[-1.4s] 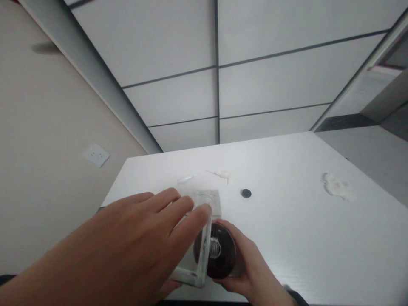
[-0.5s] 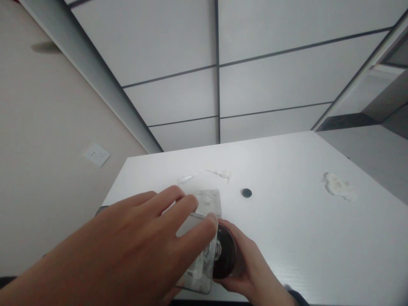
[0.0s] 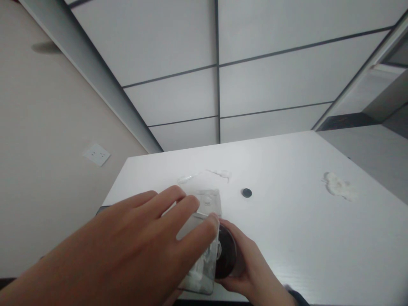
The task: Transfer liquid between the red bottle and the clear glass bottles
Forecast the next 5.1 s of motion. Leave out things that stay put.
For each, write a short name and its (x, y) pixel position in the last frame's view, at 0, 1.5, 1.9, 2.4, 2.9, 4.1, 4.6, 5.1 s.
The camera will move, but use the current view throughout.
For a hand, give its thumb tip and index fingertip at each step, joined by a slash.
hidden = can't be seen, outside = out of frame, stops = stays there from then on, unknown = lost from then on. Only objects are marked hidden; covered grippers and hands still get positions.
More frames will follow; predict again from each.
clear square glass bottle: (193, 252) (200, 255) (202, 255) (205, 257) (207, 257) (173, 255) (181, 255) hidden
left hand: (182, 252)/(216, 228) (185, 256)/(218, 234) (196, 260)/(217, 236) (199, 266)/(218, 235) (199, 267)/(221, 238) (168, 270)/(187, 239) (162, 265)/(191, 236) unknown

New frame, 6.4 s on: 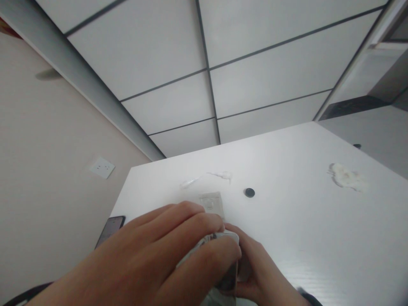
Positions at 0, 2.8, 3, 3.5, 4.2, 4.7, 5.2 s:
clear square glass bottle: (207, 269) (211, 265) (212, 266) (219, 265) (199, 265) (189, 260) (207, 265)
left hand: (221, 295)/(239, 254) (212, 288)/(229, 282) (234, 303)/(229, 288) (250, 285)/(243, 286) (205, 274)/(218, 271) (198, 305)/(207, 269) (203, 261)/(217, 258)

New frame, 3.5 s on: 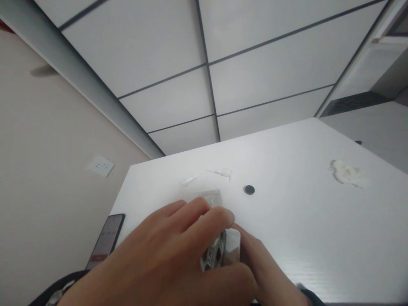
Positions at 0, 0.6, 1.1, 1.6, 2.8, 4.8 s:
clear square glass bottle: (215, 262) (196, 262) (185, 257) (204, 262) (215, 259) (216, 259)
left hand: (248, 283)/(240, 284) (202, 271)/(215, 268) (194, 303)/(204, 266) (201, 258)/(214, 255) (236, 286)/(233, 282) (260, 289)/(243, 276)

